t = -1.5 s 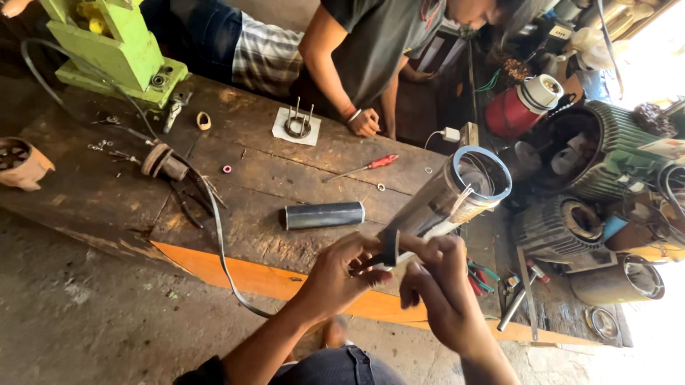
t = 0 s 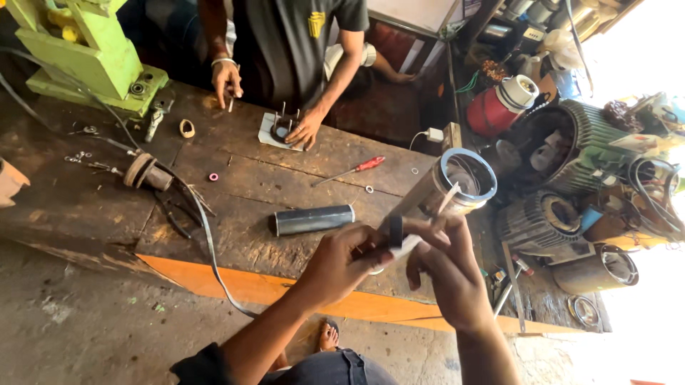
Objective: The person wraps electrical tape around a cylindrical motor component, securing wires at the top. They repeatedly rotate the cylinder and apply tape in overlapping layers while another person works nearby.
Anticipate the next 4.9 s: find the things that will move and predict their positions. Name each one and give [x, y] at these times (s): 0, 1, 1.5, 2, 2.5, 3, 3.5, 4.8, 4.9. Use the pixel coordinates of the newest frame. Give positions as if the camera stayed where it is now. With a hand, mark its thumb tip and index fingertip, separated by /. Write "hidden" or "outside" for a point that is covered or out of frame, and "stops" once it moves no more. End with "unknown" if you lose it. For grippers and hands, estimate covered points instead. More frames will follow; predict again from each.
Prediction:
black electrical tape roll: [395, 231] [403, 241] [403, 221] [423, 225] [424, 242] [423, 215] [425, 226] [430, 213] [431, 202]
grey cable with black-taped wire splice: [377, 249] [388, 235] [420, 240] [411, 247] [421, 238] [432, 239] [418, 247] [423, 230] [428, 223]
left hand: [393, 258]/[387, 250] [396, 239]/[385, 236] [421, 238]/[404, 245] [420, 251]/[409, 241] [423, 245]/[404, 242] [438, 231]/[414, 244] [424, 248]/[411, 245] [432, 235]/[419, 226] [439, 227]/[417, 228]
right hand: [430, 256]/[434, 236] [407, 256]/[419, 248] [447, 261]/[460, 246] [482, 242]/[474, 224] [428, 256]/[442, 245] [451, 255]/[458, 244] [464, 261]/[469, 235] [485, 244]/[483, 219] [471, 237]/[484, 217]

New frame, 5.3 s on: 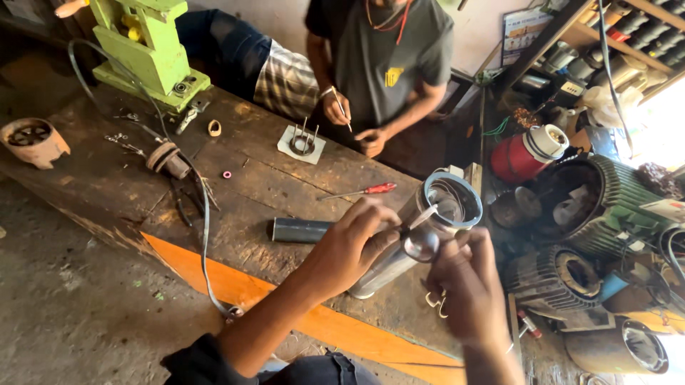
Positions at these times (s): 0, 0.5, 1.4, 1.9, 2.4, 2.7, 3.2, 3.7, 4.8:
black electrical tape roll: [421, 245] [412, 252] [408, 235] [411, 236] [358, 317] [396, 284] [369, 288] [362, 289] [311, 268]
grey cable with black-taped wire splice: [398, 230] [412, 227] [398, 228] [394, 229] [385, 240] [357, 250] [351, 275] [339, 276] [351, 265]
left hand: [395, 232]/[389, 223] [419, 212]/[399, 218] [407, 228]/[404, 218] [409, 219]/[397, 222] [410, 236]/[400, 225] [349, 267]/[350, 249] [351, 297]/[342, 285] [332, 296]/[322, 271] [324, 290]/[316, 279]
right hand: [451, 238]/[449, 244] [405, 253]/[420, 240] [413, 240]/[411, 219] [411, 241]/[405, 234] [363, 332]/[363, 317] [404, 300]/[389, 288] [355, 309]/[371, 297] [358, 310]/[367, 298] [328, 308]/[331, 274]

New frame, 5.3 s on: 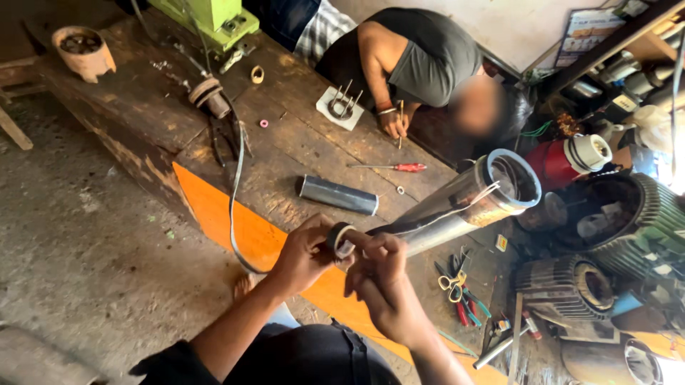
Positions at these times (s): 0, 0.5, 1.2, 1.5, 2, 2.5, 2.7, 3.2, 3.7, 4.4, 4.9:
black electrical tape roll: [341, 241] [349, 227] [353, 212] [355, 242] [355, 208] [349, 220] [349, 209] [360, 229] [370, 219] [364, 213] [363, 219]
grey cable with black-taped wire splice: [381, 230] [378, 230] [377, 224] [374, 224] [379, 222] [395, 225] [371, 223] [397, 230] [385, 225] [383, 229] [402, 220]
left hand: [348, 260]/[350, 243] [348, 250]/[341, 249] [354, 226]/[339, 238] [342, 239]/[345, 223] [351, 220]/[348, 227] [346, 248]/[353, 229] [347, 223]/[352, 230] [345, 242]/[357, 227] [352, 230]/[353, 234] [359, 222]/[360, 237] [362, 237]/[368, 221]
right hand: [363, 281]/[374, 250] [357, 254]/[362, 249] [366, 254]/[375, 251] [357, 249]/[366, 241] [382, 235]/[396, 224] [366, 236]/[381, 231] [377, 241]/[390, 240] [375, 242]/[386, 234] [370, 237]/[381, 232] [376, 238]/[385, 239] [378, 235]/[387, 216]

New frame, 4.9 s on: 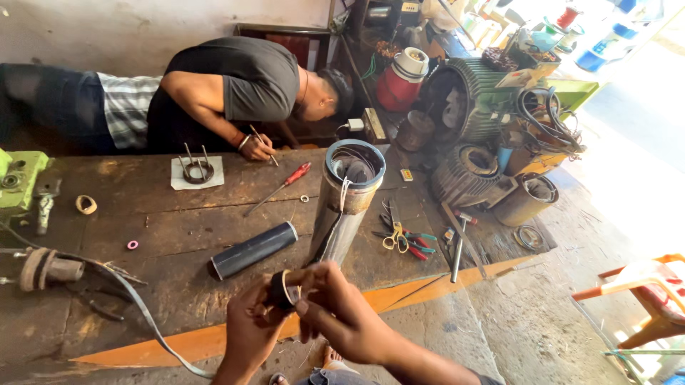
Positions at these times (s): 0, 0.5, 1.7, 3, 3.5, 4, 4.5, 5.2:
black electrical tape roll: [284, 291] [309, 283] [292, 281] [321, 265] [294, 238] [307, 252] [326, 259] [334, 247]
grey cable with black-taped wire splice: [319, 255] [306, 268] [316, 250] [317, 253] [310, 253] [316, 252] [321, 245] [327, 236]
left hand: [297, 299]/[292, 280] [290, 284]/[289, 289] [298, 288]/[290, 278] [307, 267]/[298, 265] [301, 250]/[296, 267] [313, 278]/[309, 269] [309, 258]/[305, 262] [320, 250]/[312, 258]
right hand: [305, 303]/[299, 280] [311, 294]/[322, 290] [314, 283]/[317, 269] [332, 268]/[340, 262] [335, 260]/[344, 254] [330, 267]/[334, 251] [332, 260]/[342, 250] [344, 250]/[351, 242]

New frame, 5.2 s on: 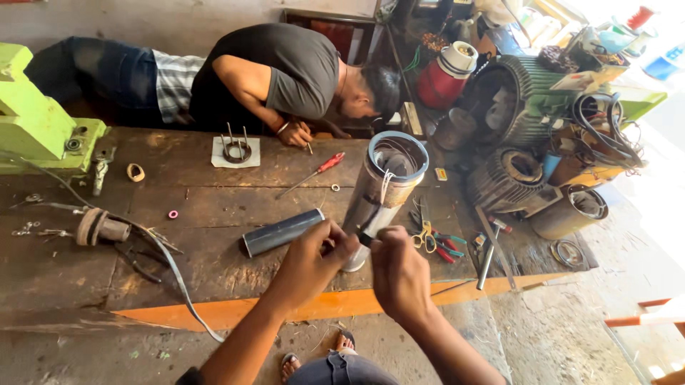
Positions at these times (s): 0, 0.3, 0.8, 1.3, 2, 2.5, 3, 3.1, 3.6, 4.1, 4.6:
black electrical tape roll: [366, 240] [337, 223] [361, 255] [350, 222] [357, 211] [379, 202] [395, 228] [380, 209] [395, 222] [366, 200] [391, 224]
grey cable with black-taped wire splice: [361, 228] [346, 243] [343, 241] [366, 231] [372, 225] [375, 225] [376, 227] [373, 229] [381, 222] stops
left hand: [352, 240]/[343, 247] [348, 249]/[340, 236] [341, 255]/[333, 236] [360, 227]/[356, 232] [368, 220]/[363, 223] [380, 236]/[362, 229] [374, 231]/[364, 222] [379, 239]/[366, 225] [380, 223]/[368, 221] [376, 215]/[361, 221] [383, 216]/[371, 214]
right hand: [376, 244]/[384, 236] [383, 238]/[385, 225] [372, 252]/[380, 241] [370, 254]/[377, 239] [380, 248]/[386, 235] [419, 215]/[423, 209] [420, 213]/[424, 203] [427, 206]/[423, 194] [404, 224]/[416, 214] [401, 231]/[399, 214] [382, 234]/[388, 224]

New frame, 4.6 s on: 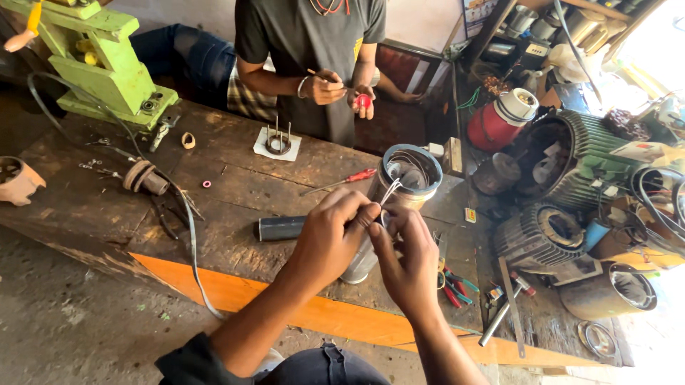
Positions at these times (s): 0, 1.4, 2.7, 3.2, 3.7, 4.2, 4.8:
black electrical tape roll: [386, 222] [396, 266] [350, 298] [319, 271] [301, 289] [281, 258] [283, 274]
grey cable with black-taped wire splice: [375, 211] [341, 225] [315, 237] [308, 259] [302, 268] [314, 260] [323, 262]
left hand: [378, 210]/[368, 206] [374, 270]/[372, 247] [305, 275]/[300, 264] [289, 281]/[289, 247] [286, 282]/[287, 269] [288, 278]/[293, 271] [295, 292]/[293, 279]
right hand: [375, 229]/[384, 223] [393, 289]/[400, 278] [340, 315]/[355, 313] [314, 286]/[322, 275] [295, 310]/[302, 298] [285, 287]/[295, 262] [294, 300]/[297, 270]

